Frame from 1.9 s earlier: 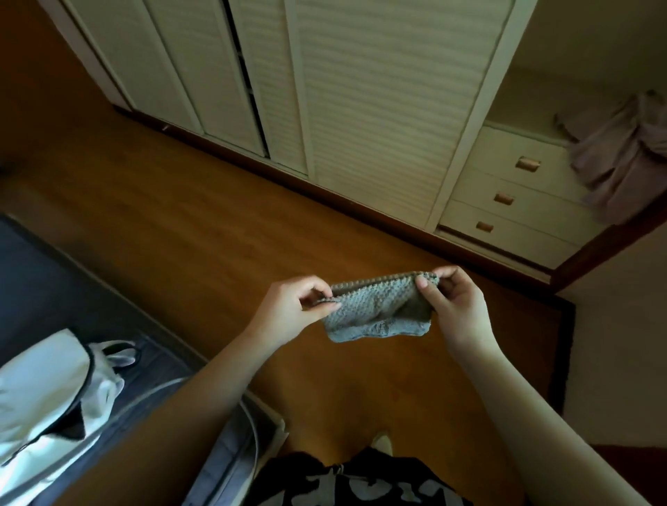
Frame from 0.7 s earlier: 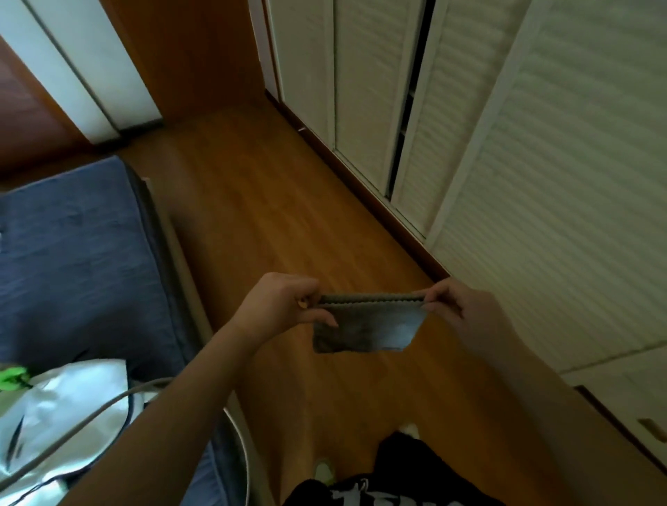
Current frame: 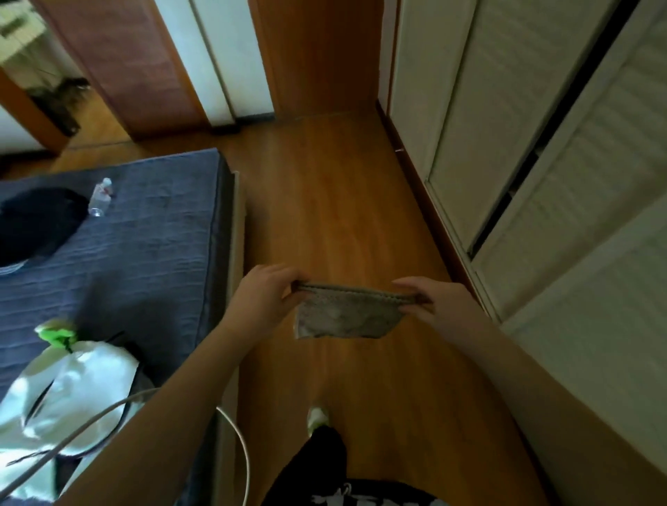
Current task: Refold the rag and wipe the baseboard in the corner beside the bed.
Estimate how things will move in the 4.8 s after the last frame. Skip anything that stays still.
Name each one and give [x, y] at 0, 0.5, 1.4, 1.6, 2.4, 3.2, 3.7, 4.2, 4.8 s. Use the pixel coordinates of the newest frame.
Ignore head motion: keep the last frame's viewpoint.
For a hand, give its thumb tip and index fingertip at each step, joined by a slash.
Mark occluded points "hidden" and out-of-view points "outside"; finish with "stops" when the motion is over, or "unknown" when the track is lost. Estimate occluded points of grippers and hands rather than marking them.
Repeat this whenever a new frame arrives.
gray rag: [350, 311] [283, 187] [316, 92] [294, 90] [273, 56] [219, 34] [190, 23] [155, 20] [84, 27]
left hand: [307, 290]/[310, 281] [243, 169]/[245, 172] [294, 84]/[296, 96] [268, 80]/[267, 83] [256, 49]/[252, 55] [206, 36]/[198, 33] [179, 26]/[169, 27] [144, 16]/[132, 20] [81, 30]/[62, 27]
right hand: [401, 309]/[391, 283] [317, 159]/[309, 165] [336, 74]/[327, 78] [309, 74]/[305, 69] [284, 42]/[282, 41] [227, 25]/[223, 24] [196, 13]/[191, 9] [159, 13]/[153, 13] [86, 21]/[79, 20]

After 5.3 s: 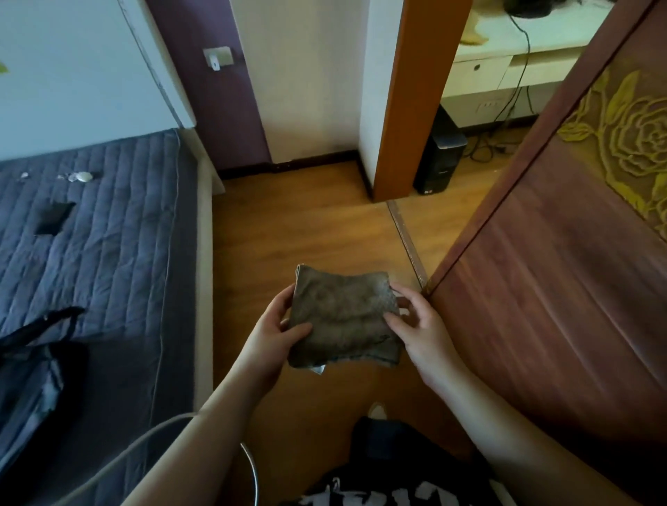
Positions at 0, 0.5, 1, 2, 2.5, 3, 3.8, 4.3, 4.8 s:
gray rag: [344, 318] [300, 193] [282, 122] [296, 78] [308, 107] [324, 148] [334, 168] [335, 184] [338, 182]
left hand: [313, 322]/[300, 282] [277, 197]/[264, 173] [262, 121]/[254, 109] [280, 80]/[274, 80] [295, 102]/[290, 109] [312, 146]/[307, 148] [327, 173]/[326, 171] [333, 191]/[332, 180] [337, 188]/[335, 178]
right hand: [384, 309]/[387, 280] [329, 180]/[326, 160] [305, 116]/[304, 98] [311, 70]/[315, 69] [321, 96]/[324, 101] [333, 142]/[336, 143] [346, 172]/[344, 170] [338, 185]/[340, 178] [337, 181]/[342, 177]

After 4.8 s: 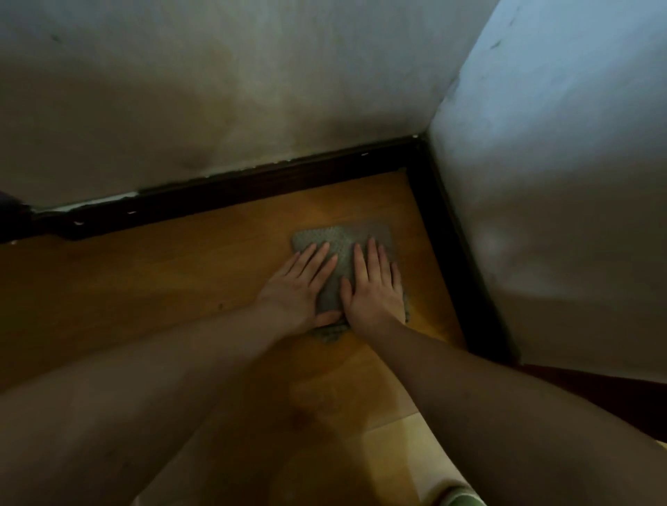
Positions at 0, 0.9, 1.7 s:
gray rag: [348, 273] [365, 222] [367, 218]
left hand: [346, 309]/[334, 251] [347, 262]/[355, 203] [352, 271]/[355, 229]
right hand: [346, 276]/[360, 244] [364, 225]/[379, 190] [368, 237]/[377, 209]

